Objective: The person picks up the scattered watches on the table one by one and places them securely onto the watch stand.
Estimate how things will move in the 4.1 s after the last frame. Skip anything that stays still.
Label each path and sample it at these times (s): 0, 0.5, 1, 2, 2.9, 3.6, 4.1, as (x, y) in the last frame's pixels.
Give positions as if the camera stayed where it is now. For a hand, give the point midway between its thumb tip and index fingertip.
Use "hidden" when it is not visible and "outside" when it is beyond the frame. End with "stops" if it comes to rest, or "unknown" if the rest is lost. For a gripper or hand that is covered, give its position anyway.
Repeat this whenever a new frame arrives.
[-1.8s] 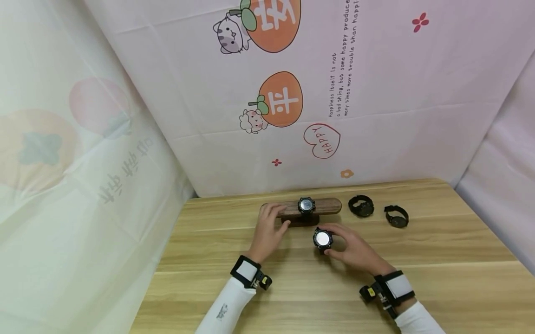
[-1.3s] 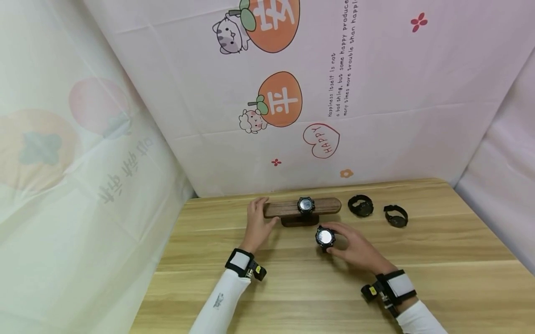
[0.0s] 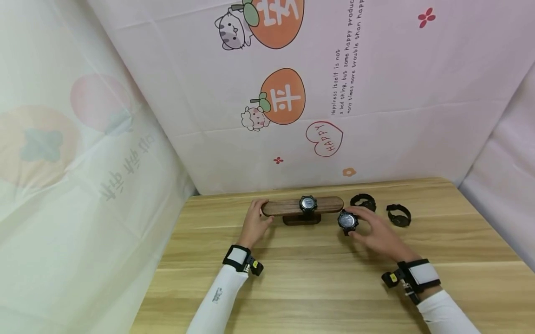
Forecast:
chunky black digital watch: (348, 221) (349, 216) (350, 212) (348, 207) (347, 205) (343, 204) (342, 204)
right hand: (352, 221) (354, 216) (355, 211) (354, 207) (352, 205) (349, 203) (347, 203)

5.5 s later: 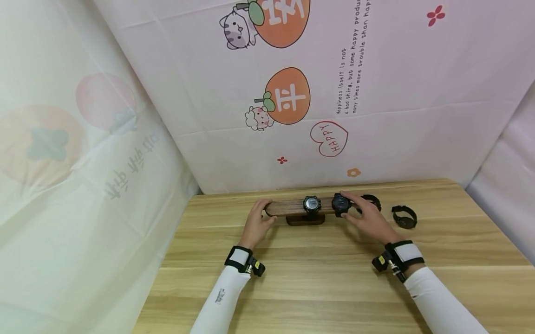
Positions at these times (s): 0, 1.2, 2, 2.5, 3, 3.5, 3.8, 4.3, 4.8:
chunky black digital watch: (341, 204) (337, 204) (334, 204) (332, 204) stops
right hand: (346, 203) (342, 203) (339, 203) stops

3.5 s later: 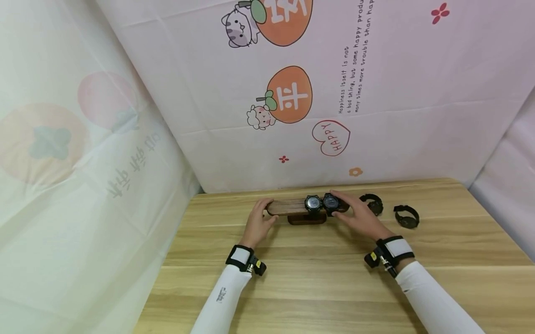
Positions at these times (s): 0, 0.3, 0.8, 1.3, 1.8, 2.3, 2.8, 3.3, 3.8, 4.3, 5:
slim black round watch: (407, 218) (407, 218) (407, 218) (407, 218) (407, 218) (406, 217) (405, 217) (404, 218) (400, 219) (396, 220) (391, 223)
left hand: (281, 207) (281, 207) (281, 207) (281, 208) (275, 210) (272, 223) (273, 229) (274, 232) (275, 232) stops
right hand: (336, 203) (337, 202) (336, 203) (339, 203) (356, 206) (386, 217) (409, 216) (406, 221) (405, 221) (401, 222) (396, 224)

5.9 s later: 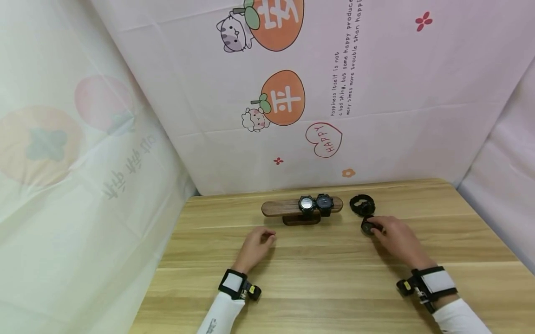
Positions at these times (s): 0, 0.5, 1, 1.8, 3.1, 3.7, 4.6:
slim black round watch: (369, 226) (362, 228) (354, 231) (342, 234) (321, 236) (317, 234) (316, 234)
left hand: (280, 235) (286, 237) (291, 239) (299, 240) (316, 235) (321, 236) (320, 234)
right hand: (375, 226) (369, 228) (361, 229) (348, 233) (329, 233) stops

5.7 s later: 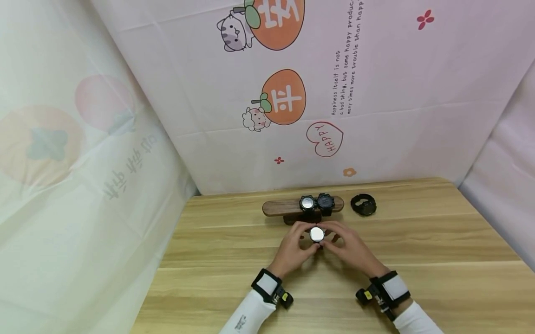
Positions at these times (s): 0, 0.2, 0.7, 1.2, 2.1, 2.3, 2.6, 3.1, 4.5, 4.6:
slim black round watch: (317, 235) (316, 235) (313, 234) (310, 234) (304, 233) (303, 232) (299, 231) (293, 227) (273, 220) (272, 220)
left hand: (323, 235) (324, 235) (319, 234) (316, 234) (310, 233) (309, 232) (306, 230) (298, 227) (279, 220) (278, 219)
right hand: (325, 235) (324, 236) (335, 229) (348, 209) (342, 203) stops

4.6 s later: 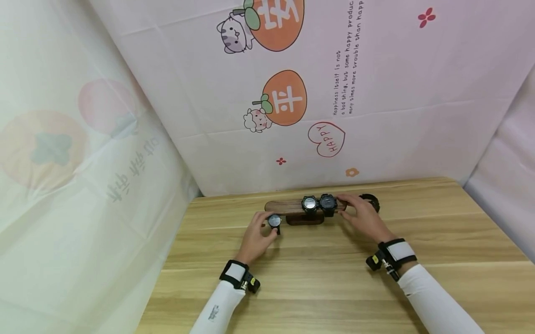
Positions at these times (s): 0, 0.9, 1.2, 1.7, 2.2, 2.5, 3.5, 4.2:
slim black round watch: (274, 221) (266, 218) (265, 216) (262, 213) (262, 212) (263, 211) (267, 209) (269, 209)
left hand: (280, 220) (272, 218) (271, 216) (268, 213) (268, 211) (268, 210) (272, 209) (275, 208)

